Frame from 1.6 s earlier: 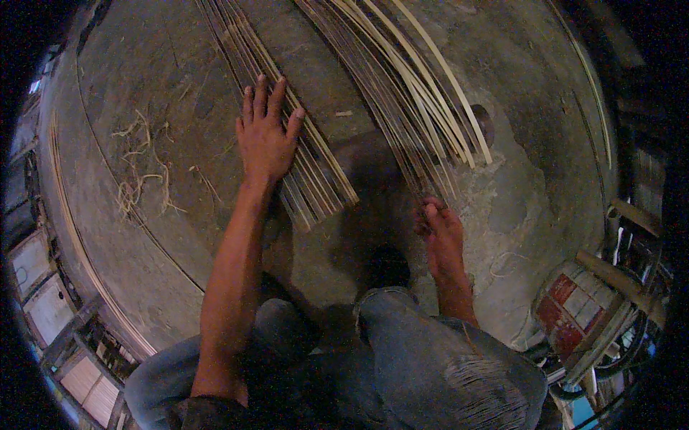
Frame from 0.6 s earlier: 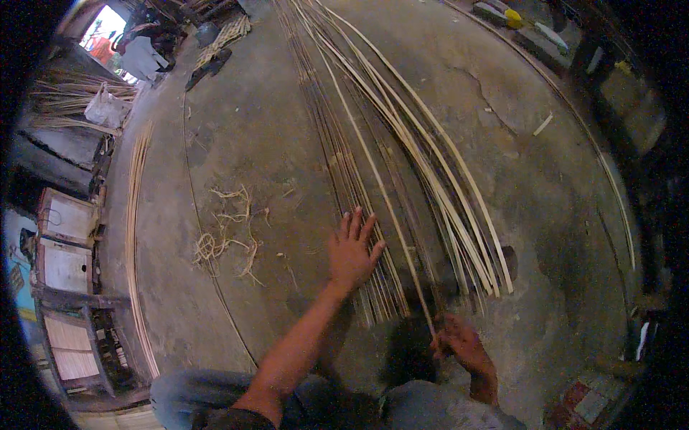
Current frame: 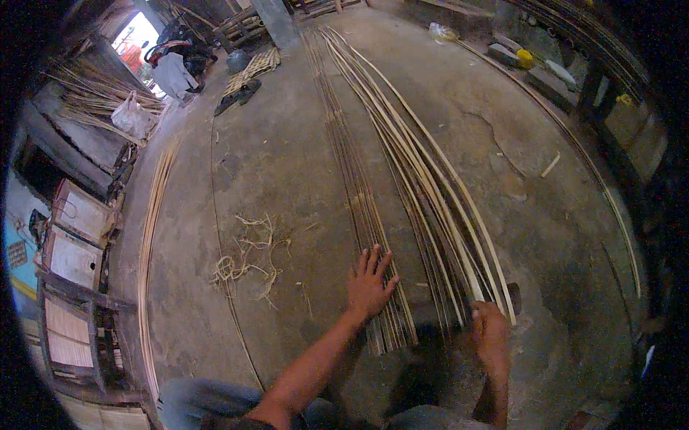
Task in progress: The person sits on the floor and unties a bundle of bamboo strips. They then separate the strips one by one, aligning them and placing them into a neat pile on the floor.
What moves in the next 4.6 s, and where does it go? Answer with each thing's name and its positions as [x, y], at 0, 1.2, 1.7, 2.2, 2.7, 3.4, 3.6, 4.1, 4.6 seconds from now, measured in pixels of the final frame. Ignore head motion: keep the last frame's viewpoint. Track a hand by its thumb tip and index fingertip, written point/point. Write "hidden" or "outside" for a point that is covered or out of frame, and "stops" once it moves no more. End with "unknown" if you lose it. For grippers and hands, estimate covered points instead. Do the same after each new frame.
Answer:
long thin bamboo strip: hidden [353, 203] [360, 252] [334, 250] [348, 249] [345, 240] stops
left hand: [394, 278]/[384, 252] [392, 280]/[383, 251] [395, 273]/[384, 247] [339, 271]/[333, 259] [351, 261]/[348, 265] [394, 274]/[390, 244] [399, 279]/[397, 250] unknown
right hand: [470, 310]/[472, 299] [385, 322]/[383, 313] [397, 349]/[395, 338] [381, 343]/[363, 324] [380, 342]/[363, 323] [380, 343]/[364, 328] [370, 371]/[364, 357] [371, 356]/[375, 358] [375, 355]/[378, 356]

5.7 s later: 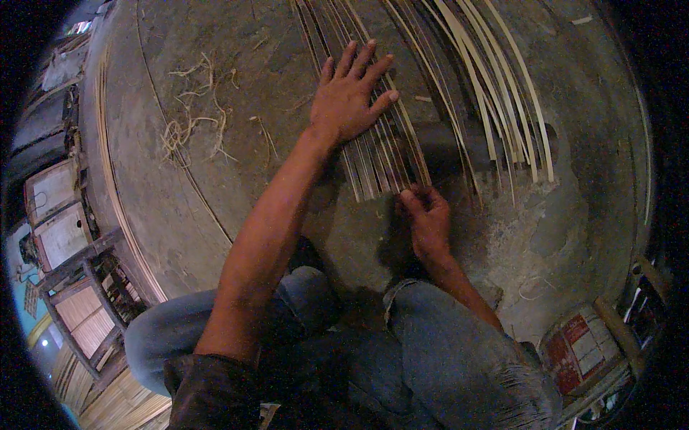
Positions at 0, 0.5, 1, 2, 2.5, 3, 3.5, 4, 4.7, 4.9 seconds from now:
thin dark bamboo strip: hidden hidden hidden [358, 9] [375, 52] [372, 61] [371, 63] [366, 54] hidden hidden
thin pale bamboo strip: hidden hidden hidden hidden [378, 37] [395, 45] [395, 45] [367, 42] [379, 35] [379, 35]
thin brown bamboo strip: hidden hidden hidden hidden hidden hidden hidden hidden [393, 2] outside
right hand: [402, 194]/[405, 191] [410, 191]/[414, 189] [455, 203]/[452, 197] [441, 196]/[440, 196] [426, 194]/[432, 190] [417, 185]/[426, 180] [418, 183]/[420, 181] [426, 179]/[426, 184] [443, 166]/[436, 137] [446, 181]/[442, 144]

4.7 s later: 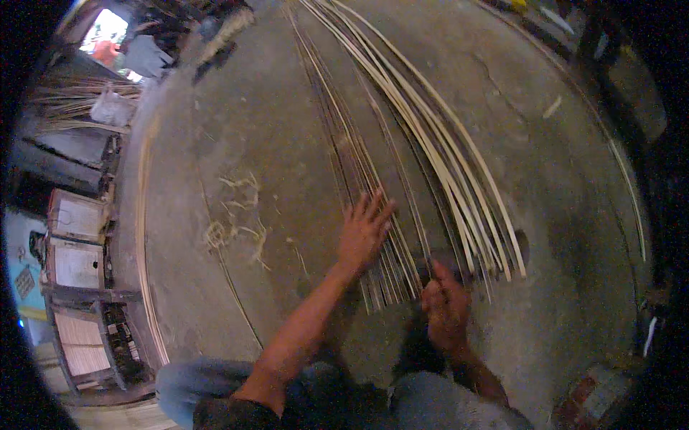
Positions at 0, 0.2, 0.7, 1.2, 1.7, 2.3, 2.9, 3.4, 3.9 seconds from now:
thin brown bamboo strip: [396, 161] [389, 151] [361, 152] [364, 189] [369, 195] stops
left hand: [386, 225]/[390, 203] [389, 227]/[390, 204] [390, 226]/[394, 203] [387, 221]/[383, 195] [369, 218]/[362, 196] [362, 221]/[359, 201] [368, 217]/[357, 195] stops
right hand: [428, 284]/[425, 264] [428, 293]/[428, 269] [413, 277]/[412, 261] [410, 311]/[410, 301] [398, 311]/[407, 310] [395, 307]/[399, 309] [398, 304]/[405, 297] [397, 304]/[405, 296] [391, 307]/[394, 303]

